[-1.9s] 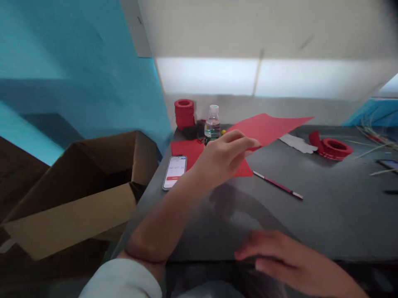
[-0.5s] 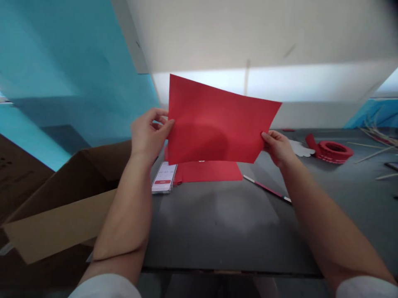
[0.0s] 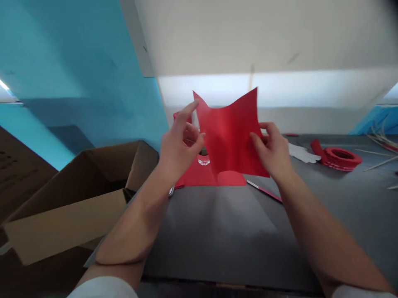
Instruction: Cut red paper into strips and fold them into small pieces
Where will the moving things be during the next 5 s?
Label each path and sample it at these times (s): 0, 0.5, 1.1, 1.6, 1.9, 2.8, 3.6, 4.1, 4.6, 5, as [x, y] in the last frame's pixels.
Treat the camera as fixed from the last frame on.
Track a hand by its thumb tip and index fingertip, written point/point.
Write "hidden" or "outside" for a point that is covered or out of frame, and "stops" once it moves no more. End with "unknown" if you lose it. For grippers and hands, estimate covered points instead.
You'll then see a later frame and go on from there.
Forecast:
red paper sheet: [229, 137] [213, 145] [220, 146] [223, 151] [238, 157] [235, 126] [240, 150] stops
left hand: [207, 137]/[199, 103] [220, 153]/[230, 124] [215, 145]/[207, 130] [218, 147]/[208, 131] [212, 141]/[191, 113] [207, 139]/[205, 143] [229, 158]/[227, 148] stops
right hand: [253, 133]/[254, 126] [217, 166]/[216, 138] [236, 154]/[230, 140] [239, 148]/[238, 154] [253, 154]/[259, 160] [262, 136]/[245, 131] [250, 141]/[251, 131] [250, 141]/[252, 132] [250, 142]/[250, 133] [250, 142]/[249, 134]

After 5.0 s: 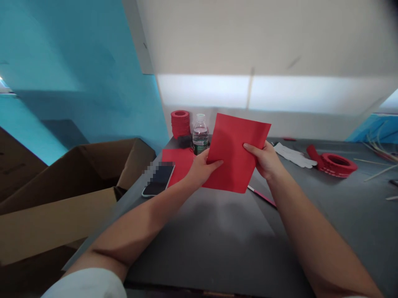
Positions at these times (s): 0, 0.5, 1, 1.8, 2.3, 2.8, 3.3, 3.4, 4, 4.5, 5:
red paper sheet: [235, 153] [235, 153] [235, 155] [234, 157] [233, 157] [233, 157] [233, 156] [232, 156] [232, 156] [220, 193] [218, 192]
left hand: [225, 160]/[222, 151] [225, 161]/[222, 151] [226, 162]/[223, 152] [225, 164]/[224, 155] [227, 164]/[224, 155] [224, 163]/[223, 156] [223, 163]/[222, 154] [223, 163]/[220, 151] [224, 163]/[219, 149] [216, 187]/[203, 167] [215, 191]/[206, 170]
right hand: [246, 145]/[246, 136] [246, 144]/[246, 137] [244, 145]/[246, 138] [243, 146]/[245, 139] [242, 146]/[244, 140] [242, 147]/[243, 140] [242, 147]/[243, 140] [242, 147]/[243, 140] [242, 147]/[243, 140] [223, 169]/[216, 158] [226, 195]/[220, 185]

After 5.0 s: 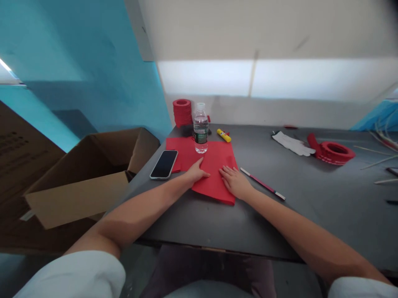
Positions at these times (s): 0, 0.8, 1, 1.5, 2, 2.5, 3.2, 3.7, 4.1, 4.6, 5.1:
left hand: [213, 175]/[206, 157] [204, 179]/[200, 164] [204, 179]/[201, 165] [205, 179]/[203, 167] [205, 179]/[204, 167] [205, 178]/[204, 168] [205, 179]/[204, 167] [201, 173]/[202, 166] [238, 181]/[242, 175] [235, 170]/[237, 173] [230, 177]/[237, 170]

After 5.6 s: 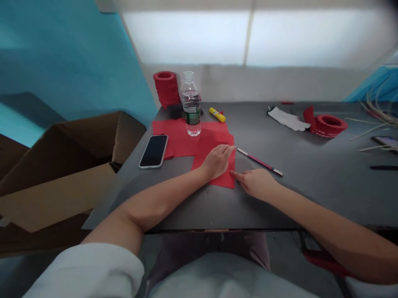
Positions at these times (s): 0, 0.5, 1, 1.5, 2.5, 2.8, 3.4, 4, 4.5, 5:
red paper sheet: [215, 160] [215, 160] [215, 160] [215, 160] [215, 161] [214, 162] [206, 170] [206, 168] [207, 173] [212, 173]
left hand: [225, 159]/[236, 148] [229, 161]/[233, 158] [233, 164]/[237, 159] [231, 163]/[234, 161] [238, 172]/[233, 159] [241, 178]/[237, 159] [231, 192]/[232, 181] [220, 212]/[229, 205] [212, 214]/[213, 188] [229, 217]/[224, 187]
right hand: [241, 180]/[231, 173] [238, 156]/[239, 159] [238, 143]/[237, 144] [236, 150]/[237, 151] [247, 181]/[240, 181] [244, 160]/[237, 158] [236, 174]/[228, 167] [233, 154]/[231, 154] [230, 158]/[229, 146] [236, 154]/[233, 147]

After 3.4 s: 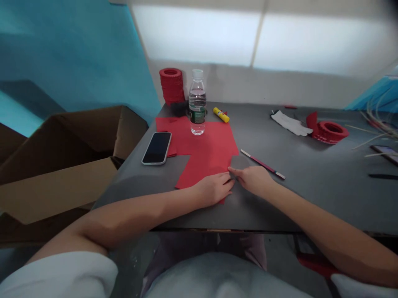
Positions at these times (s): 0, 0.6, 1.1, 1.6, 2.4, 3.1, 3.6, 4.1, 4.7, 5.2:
red paper sheet: [208, 170] [209, 167] [210, 172] [215, 173] [225, 172] [229, 164] [217, 167] [256, 128] [213, 159] [223, 182]
left hand: [233, 193]/[234, 182] [223, 212]/[231, 205] [214, 214]/[215, 188] [231, 218]/[227, 188] [255, 234]/[240, 197] [222, 202]/[229, 196] [208, 182]/[215, 176] [221, 156]/[228, 151] [207, 182]/[213, 175] unknown
right hand: [239, 175]/[230, 168] [236, 155]/[234, 155] [234, 159]/[232, 147] [240, 155]/[236, 149] [232, 165]/[232, 164] [242, 157]/[239, 155] [244, 178]/[249, 158] [244, 154]/[251, 131] [231, 178]/[228, 169] [235, 168]/[233, 165]

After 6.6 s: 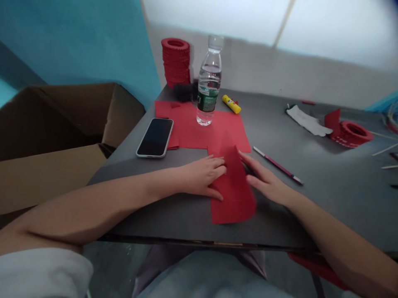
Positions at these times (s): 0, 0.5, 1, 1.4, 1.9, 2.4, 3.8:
red paper sheet: [230, 184] [226, 164] [227, 165] [227, 164] [227, 163] [218, 166] [219, 167]
left hand: [223, 200]/[227, 172] [221, 182]/[225, 160] [231, 167]/[228, 155] [229, 165]/[231, 152] [218, 162]/[220, 150] [216, 156]/[217, 149] [219, 159]/[220, 143]
right hand: [247, 175]/[238, 154] [237, 149]/[237, 128] [238, 148]/[243, 131] [236, 145]/[236, 134] [247, 133]/[247, 135] [221, 155]/[216, 142] [219, 160]/[216, 145]

